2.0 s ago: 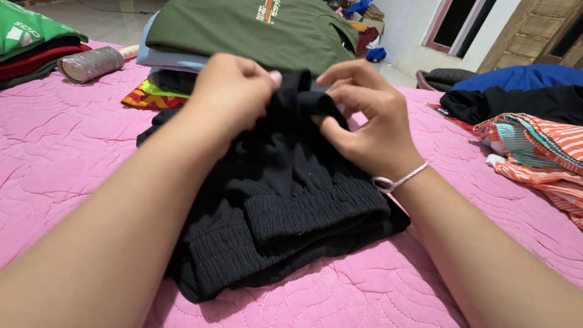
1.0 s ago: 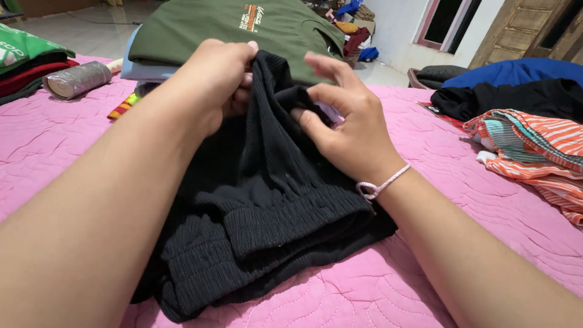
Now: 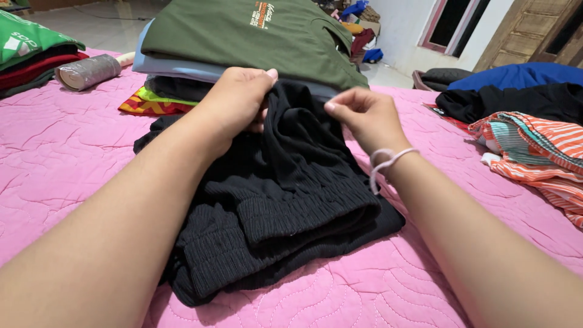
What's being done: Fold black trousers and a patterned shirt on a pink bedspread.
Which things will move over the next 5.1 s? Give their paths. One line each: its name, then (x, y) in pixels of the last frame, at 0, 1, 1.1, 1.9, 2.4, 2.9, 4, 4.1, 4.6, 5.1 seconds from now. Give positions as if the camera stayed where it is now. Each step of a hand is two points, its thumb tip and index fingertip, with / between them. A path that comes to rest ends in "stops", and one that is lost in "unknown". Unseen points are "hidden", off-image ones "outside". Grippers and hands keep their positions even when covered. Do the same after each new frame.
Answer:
left hand: (274, 71)/(272, 101) (287, 94)/(286, 90) (295, 108)/(292, 102) (200, 126)/(193, 140) (201, 133)/(206, 134) (262, 178)/(265, 171) (283, 258)/(274, 191) (275, 254)/(265, 200) (307, 121)/(318, 119) (309, 116)/(311, 112)
right hand: (330, 103)/(331, 105) (323, 110)/(330, 111) (317, 129)/(329, 129) (316, 123)/(318, 118) (318, 124)/(312, 116) (313, 162)/(315, 101) (382, 191)/(347, 158) (380, 199)/(348, 172) (349, 177)/(354, 171) (375, 177)/(379, 192)

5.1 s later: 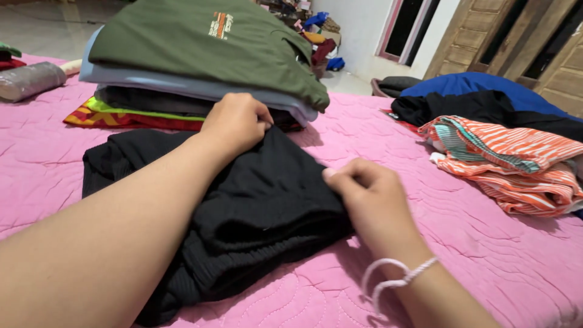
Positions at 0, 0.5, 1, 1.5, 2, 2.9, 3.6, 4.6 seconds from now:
black ribbed trousers: (246, 210) (233, 215) (232, 218) (231, 213) (225, 211) (160, 192) (141, 217) (165, 208)
left hand: (266, 124)/(268, 121) (274, 134)/(282, 124) (271, 140)/(280, 136) (292, 155)/(275, 128) (279, 143)/(270, 115) (101, 152)/(105, 151) (112, 188)/(121, 154) (84, 150)/(101, 142)
right hand: (325, 179)/(329, 192) (337, 164)/(346, 134) (311, 202)/(319, 160) (297, 211)/(314, 181) (278, 205)/(279, 170) (138, 275)/(130, 262) (133, 214)/(133, 202) (152, 243)/(163, 201)

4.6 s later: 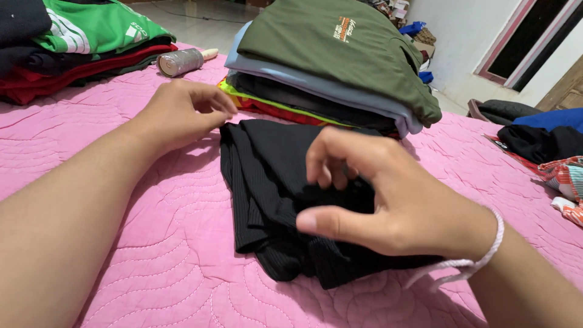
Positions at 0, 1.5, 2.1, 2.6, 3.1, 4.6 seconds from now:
black ribbed trousers: (301, 191) (334, 200) (335, 202) (343, 193) (335, 192) (383, 181)
left hand: (221, 124)/(234, 119) (359, 221)/(339, 148) (366, 229)/(355, 170) (330, 139)/(330, 113) (322, 171)/(324, 141) (263, 72)/(297, 101)
right hand: (308, 222)/(314, 186) (368, 165)/(375, 145) (368, 172)/(353, 150) (368, 131)/(361, 104) (337, 166)/(331, 139) (471, 114)/(437, 126)

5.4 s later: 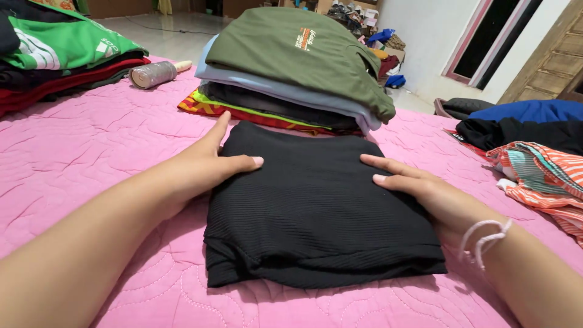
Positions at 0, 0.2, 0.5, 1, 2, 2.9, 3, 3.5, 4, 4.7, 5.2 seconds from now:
black ribbed trousers: (317, 202) (318, 205) (319, 206) (320, 210) (300, 200) outside outside outside (16, 145) stops
left hand: (258, 157)/(222, 115) (269, 147)/(254, 100) (311, 176)/(298, 145) (311, 177)/(298, 146) (233, 160)/(208, 171) unknown
right hand: (377, 180)/(363, 162) (373, 155)/(373, 115) (329, 181)/(327, 158) (328, 175)/(337, 152) (362, 160)/(352, 175) outside outside (11, 216)/outside (174, 221)/(145, 195) (487, 242)/(474, 214) outside

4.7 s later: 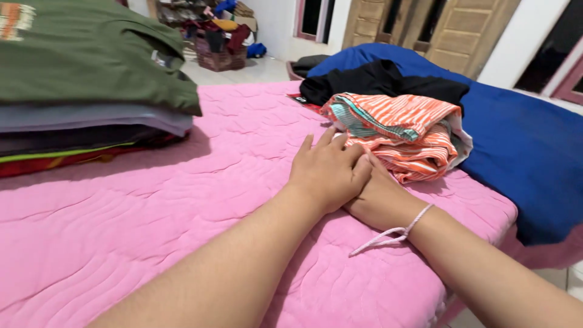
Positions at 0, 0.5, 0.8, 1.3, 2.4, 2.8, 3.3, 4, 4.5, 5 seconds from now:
black shirt with a print: (383, 82) (383, 82) (385, 86) (157, 196) (85, 227) (81, 238) (35, 218) outside outside (99, 187)
left hand: (365, 161)/(360, 145) (379, 161)/(393, 118) (371, 169)/(383, 125) (22, 118)/(102, 138) outside/(33, 193) (30, 225)/(58, 206) outside (49, 237)/(54, 196) outside outside
right hand: (335, 195)/(319, 174) (439, 99)/(458, 80) (454, 101)/(457, 107) (39, 235)/(11, 183) (167, 144)/(174, 136) (188, 79)/(160, 65) (146, 152)/(126, 107) (132, 179)/(109, 139) (135, 185)/(123, 165) (326, 46)/(317, 35)

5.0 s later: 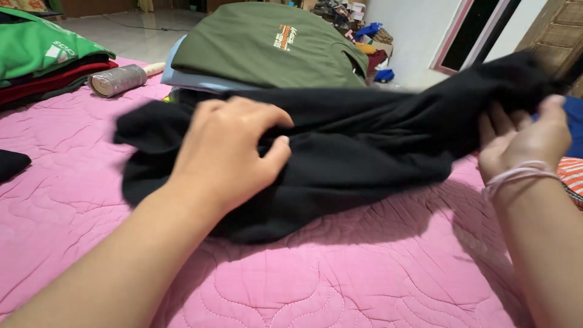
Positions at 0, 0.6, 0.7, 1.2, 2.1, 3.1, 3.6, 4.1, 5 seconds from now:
black shirt with a print: (305, 159) (279, 177) (276, 170) (338, 168) (431, 141) (263, 224) (275, 164) (282, 138) (324, 120)
left hand: (281, 144)/(280, 130) (181, 98)/(172, 105) (179, 84)/(178, 101) (350, 145)/(355, 120) (264, 50)/(275, 52) (164, 203)/(133, 220) (230, 61)/(238, 38) (310, 209)/(303, 159) (261, 147)/(257, 116)
right hand: (536, 92)/(526, 80) (331, 165)/(341, 179) (312, 160)/(309, 155) (409, 73)/(389, 70) outside (346, 318)/(329, 256) (364, 160)/(358, 163) (319, 143)/(317, 142) (433, 13)/(415, 44)

